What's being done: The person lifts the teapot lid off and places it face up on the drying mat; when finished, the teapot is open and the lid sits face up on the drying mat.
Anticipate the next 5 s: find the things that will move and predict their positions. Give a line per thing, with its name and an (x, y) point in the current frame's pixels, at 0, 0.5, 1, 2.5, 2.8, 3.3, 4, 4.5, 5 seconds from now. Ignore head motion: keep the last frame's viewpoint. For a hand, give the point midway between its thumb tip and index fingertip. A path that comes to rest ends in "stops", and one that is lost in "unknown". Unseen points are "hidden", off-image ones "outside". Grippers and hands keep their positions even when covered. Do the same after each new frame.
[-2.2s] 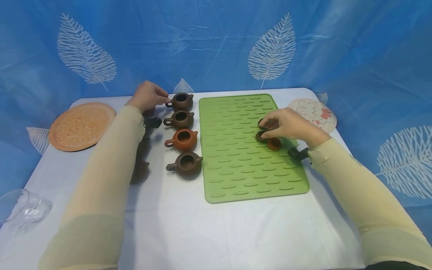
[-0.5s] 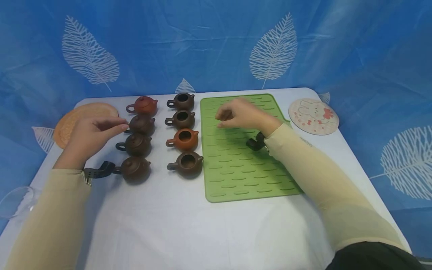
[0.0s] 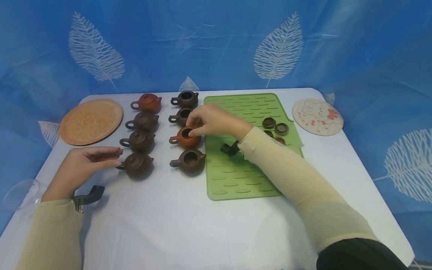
brown clay teapot lid: (136, 161) (136, 161) (135, 162) (139, 141) (147, 129) (207, 107) (253, 107) (254, 116) (253, 120)
right hand: (190, 132) (146, 150) (130, 166) (134, 139) (147, 130) (198, 112) (248, 109) (251, 118) (250, 123)

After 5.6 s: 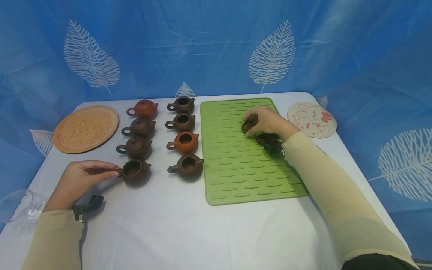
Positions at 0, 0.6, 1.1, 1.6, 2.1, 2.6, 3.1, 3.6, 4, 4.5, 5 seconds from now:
brown clay teapot lid: (136, 143) (136, 143) (136, 143) (136, 143) (136, 143) (136, 143) (136, 143) (136, 143) (135, 144) (135, 142) (142, 128)

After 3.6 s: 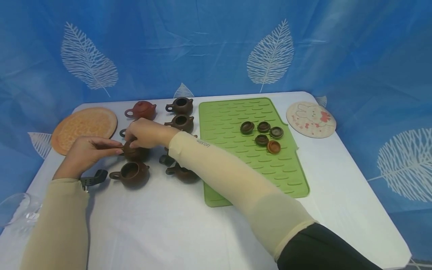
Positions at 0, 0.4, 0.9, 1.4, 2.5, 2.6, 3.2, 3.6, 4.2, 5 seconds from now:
brown clay teapot lid: (134, 145) (133, 146) (133, 143) (140, 130) (201, 109) (212, 110) (248, 133) (252, 143) (253, 147) (254, 148)
right hand: (129, 146) (128, 144) (131, 141) (127, 128) (198, 110) (209, 111) (246, 135) (250, 146) (249, 151) (247, 151)

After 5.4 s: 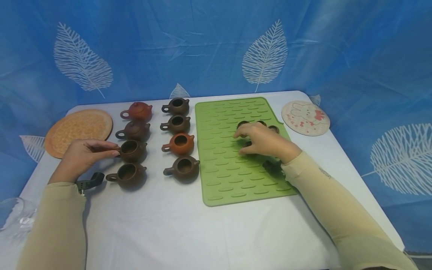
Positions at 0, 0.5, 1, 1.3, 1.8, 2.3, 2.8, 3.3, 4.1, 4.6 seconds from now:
dark brown clay teapot lid: (135, 126) (135, 126) (135, 126) (135, 126) (135, 126) (134, 125) (134, 126) (133, 123) (151, 101) (197, 89)
left hand: (117, 150) (113, 143) (113, 131) (117, 132) (122, 132) stops
right hand: (237, 146) (208, 133) (171, 117) (157, 110) (135, 122) (130, 127) (129, 125) (129, 119) (150, 102) (192, 92)

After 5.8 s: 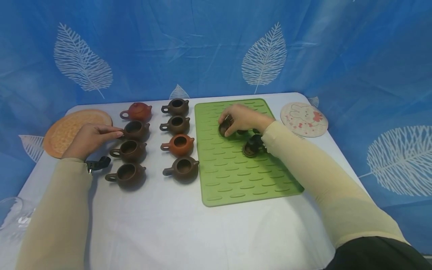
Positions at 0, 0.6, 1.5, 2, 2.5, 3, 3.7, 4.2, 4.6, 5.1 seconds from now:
red clay teapot lid: (138, 107) (138, 107) (138, 107) (138, 107) (138, 107) (137, 108) (133, 108) (133, 109) (133, 97) (143, 85)
left hand: (123, 133) (123, 134) (123, 134) (119, 129) (114, 112) (124, 110) (127, 111) stops
right hand: (224, 130) (223, 130) (219, 125) (205, 114) (169, 108) (135, 106) (131, 111) (135, 106) (131, 92) (146, 83)

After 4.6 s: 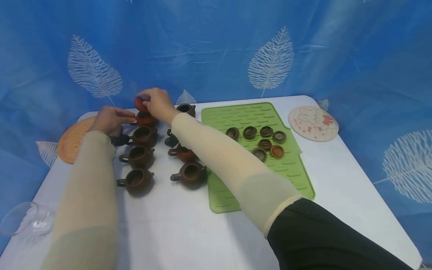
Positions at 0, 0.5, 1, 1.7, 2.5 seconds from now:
red clay teapot lid: (141, 103) (151, 91) (181, 92) (225, 129) (237, 153)
right hand: (140, 98) (154, 89) (179, 90) (222, 130) (233, 157)

